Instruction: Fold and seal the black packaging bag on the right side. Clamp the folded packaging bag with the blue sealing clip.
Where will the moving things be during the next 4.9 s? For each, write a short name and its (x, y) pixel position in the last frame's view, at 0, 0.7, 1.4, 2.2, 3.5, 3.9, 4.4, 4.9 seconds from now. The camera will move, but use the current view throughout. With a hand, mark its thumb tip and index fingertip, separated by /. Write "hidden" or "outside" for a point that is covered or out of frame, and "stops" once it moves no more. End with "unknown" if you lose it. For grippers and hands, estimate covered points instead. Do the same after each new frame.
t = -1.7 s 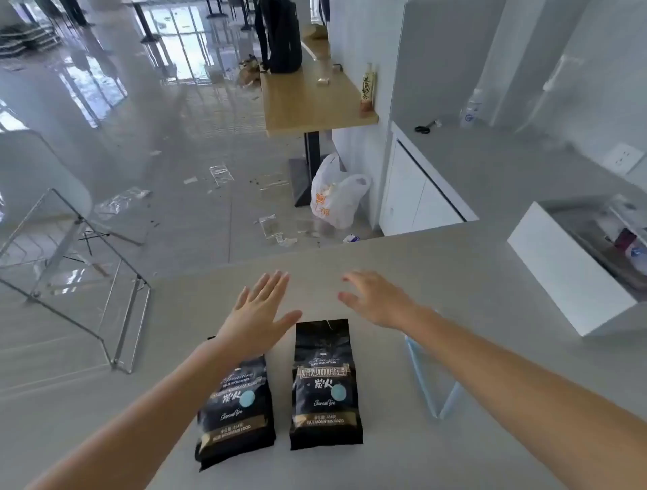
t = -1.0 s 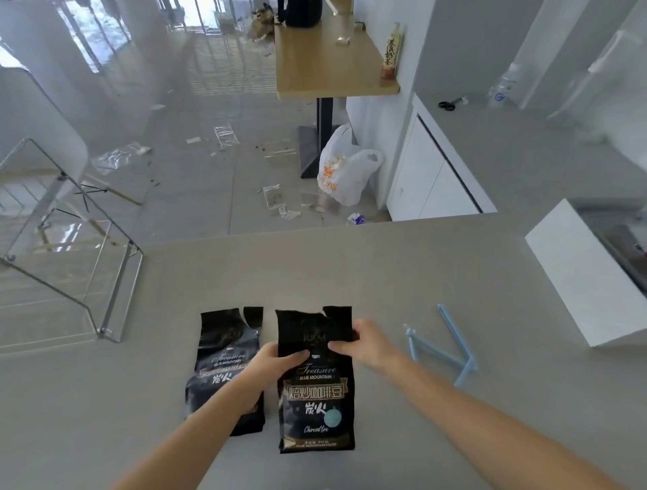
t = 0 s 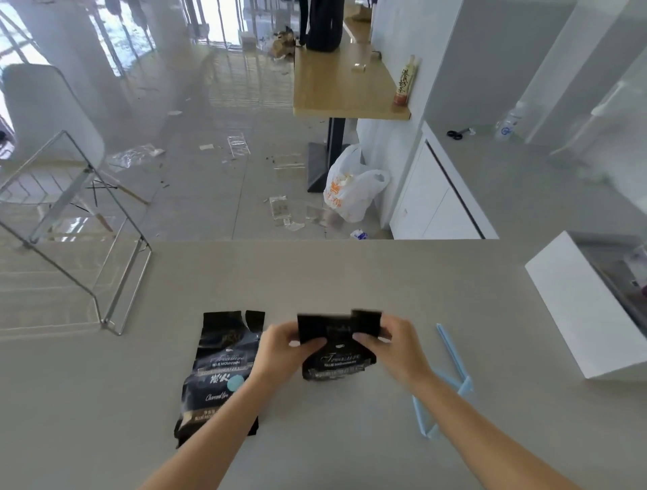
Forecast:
black coffee bag: (338, 347) (324, 341) (325, 355) (328, 373) (329, 367) stops
blue sealing clip: (429, 409) (429, 409) (429, 409) (429, 409) (429, 409) (429, 409) (437, 401) (386, 331)
left hand: (323, 343)/(323, 330) (299, 325)/(287, 326) (311, 340)/(317, 337) (313, 363)/(314, 345) (318, 346)/(314, 333) stops
right hand: (354, 337)/(351, 328) (346, 338)/(360, 298) (325, 338)/(328, 334) (333, 360)/(334, 348) (339, 344)/(352, 351) (341, 342)/(347, 342) (418, 423)/(429, 419) (404, 359)/(405, 359)

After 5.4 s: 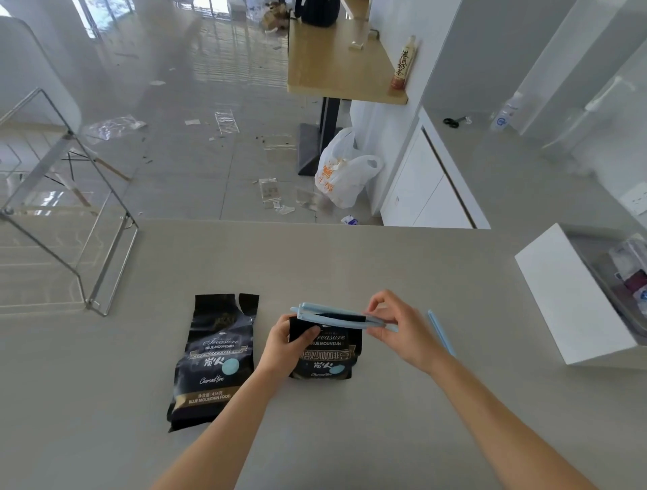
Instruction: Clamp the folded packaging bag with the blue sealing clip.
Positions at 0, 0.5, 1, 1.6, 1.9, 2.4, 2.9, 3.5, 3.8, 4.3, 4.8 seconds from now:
black coffee bag: (327, 350) (325, 349) (322, 351) (314, 357) (313, 358) (312, 356) (314, 359) (316, 357) (312, 360) (315, 361) (317, 363)
blue sealing clip: (344, 317) (324, 322) (309, 321) (313, 317) (311, 318) (313, 319) (318, 324) (316, 330) (322, 332) (325, 334) (328, 334)
left hand: (317, 327)/(315, 322) (315, 330)/(311, 321) (317, 329)/(314, 318) (306, 339)/(310, 330) (303, 339)/(309, 333) (277, 320)/(292, 322) (280, 318)/(301, 318) (290, 314)/(295, 329) (291, 318)/(296, 335) (290, 326)/(299, 336) (294, 331)/(306, 335)
right hand: (365, 330)/(371, 315) (351, 327)/(338, 313) (324, 327)/(325, 313) (279, 322)/(283, 313) (278, 323)/(283, 316) (275, 321)/(286, 316) (278, 327)/(288, 320) (297, 318)/(300, 321) (295, 322)/(299, 323) (284, 336)/(299, 330) (290, 342)/(299, 335)

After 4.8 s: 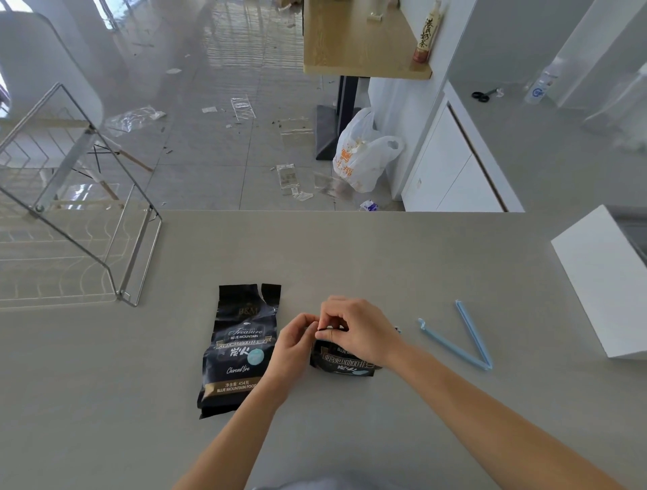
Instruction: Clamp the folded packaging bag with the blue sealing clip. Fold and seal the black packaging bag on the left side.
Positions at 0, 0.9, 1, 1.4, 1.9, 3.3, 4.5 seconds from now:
black coffee bag: (342, 356) (349, 348) (352, 353) (361, 358) (356, 361) (343, 362) (242, 299)
blue sealing clip: (354, 328) (354, 332) (364, 334) (358, 337) (354, 344) (337, 342) (235, 284)
left hand: (318, 323)/(330, 327) (325, 298)/(336, 301) (371, 316)/(372, 312) (387, 334)/(381, 332) (391, 344)/(373, 330) (333, 345)/(345, 333) (204, 302)/(195, 285)
right hand: (315, 334)/(324, 327) (374, 334)/(376, 317) (382, 337)/(382, 326) (388, 340)/(388, 333) (384, 344)/(384, 336) (335, 332)/(344, 336) (250, 277)/(247, 264)

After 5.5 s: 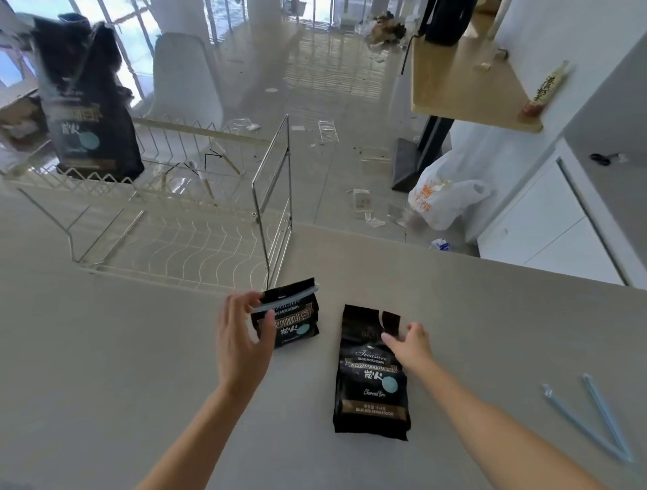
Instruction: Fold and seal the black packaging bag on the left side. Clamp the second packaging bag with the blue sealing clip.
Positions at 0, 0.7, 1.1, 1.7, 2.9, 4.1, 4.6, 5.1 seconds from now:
black coffee bag: (372, 372) (452, 367) (488, 379) (468, 402) (483, 406) (508, 438) stops
blue sealing clip: (598, 422) (598, 422) (598, 422) (598, 422) (598, 422) (568, 425) (527, 409) (506, 420)
left hand: (270, 313)/(266, 301) (421, 362)/(415, 374) (442, 357)/(446, 354) (422, 387)/(436, 382) (441, 385)/(442, 376) (469, 414)/(471, 409) (468, 408)/(471, 402) (463, 412)/(466, 407)
right hand: (383, 336)/(407, 328) (453, 358)/(447, 369) (480, 370)/(480, 362) (463, 385)/(457, 381) (475, 381)/(482, 388) (584, 461)/(585, 454) (564, 443)/(567, 440) (536, 436)/(556, 424)

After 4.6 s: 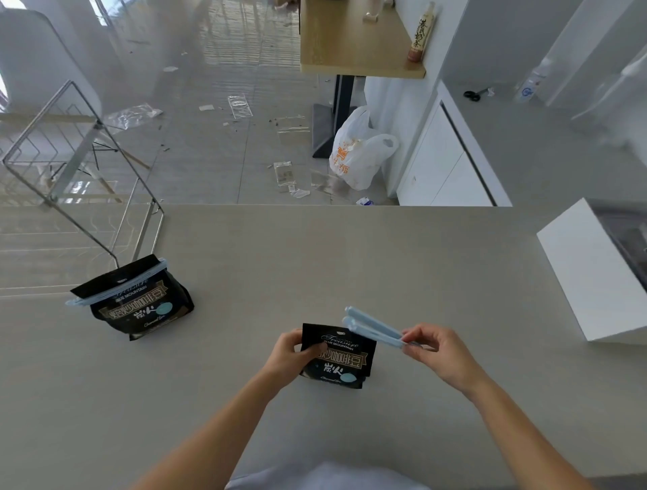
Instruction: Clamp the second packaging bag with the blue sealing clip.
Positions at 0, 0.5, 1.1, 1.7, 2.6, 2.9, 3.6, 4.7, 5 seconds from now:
black coffee bag: (338, 357) (339, 359) (334, 359) (324, 364) (324, 368) (323, 367) (318, 377) (322, 373) (341, 376)
blue sealing clip: (377, 329) (351, 343) (330, 341) (326, 343) (335, 345) (335, 342) (335, 350) (320, 355) (325, 364)
left hand: (325, 342)/(327, 336) (322, 346)/(326, 342) (321, 346)/(323, 338) (310, 356)/(315, 357) (294, 333)/(314, 337) (296, 328)/(315, 332) (298, 336)/(313, 334) (276, 337)/(287, 331) (364, 366)/(365, 355)
right hand: (403, 350)/(403, 346) (373, 350)/(383, 335) (350, 343)/(340, 319) (286, 341)/(293, 333) (292, 339)/(299, 336) (292, 336)/(297, 329) (298, 343)/(308, 348) (328, 358)/(325, 342) (364, 365)/(362, 348)

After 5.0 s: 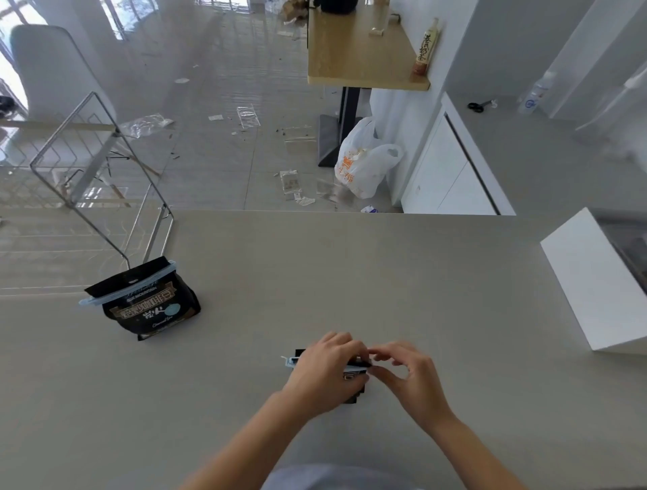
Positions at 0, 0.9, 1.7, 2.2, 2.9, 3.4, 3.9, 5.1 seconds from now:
black coffee bag: (344, 378) (343, 381) (344, 380) (317, 380) (314, 383) (321, 380) (341, 367) (349, 373)
blue sealing clip: (329, 365) (320, 368) (320, 374) (315, 369) (311, 370) (316, 367) (331, 365) (326, 375)
left hand: (367, 369)/(368, 358) (361, 366)/(355, 363) (356, 372)/(349, 371) (318, 385)/(327, 360) (316, 373)/(328, 360) (316, 373)/(321, 356) (289, 382)/(306, 373) (370, 367)/(373, 354)
right hand: (366, 367)/(365, 351) (357, 369)/(358, 361) (354, 373)/(354, 370) (316, 371)/(315, 354) (300, 365)/(309, 363) (324, 370)/(321, 358) (285, 383)/(281, 372) (366, 370)/(362, 359)

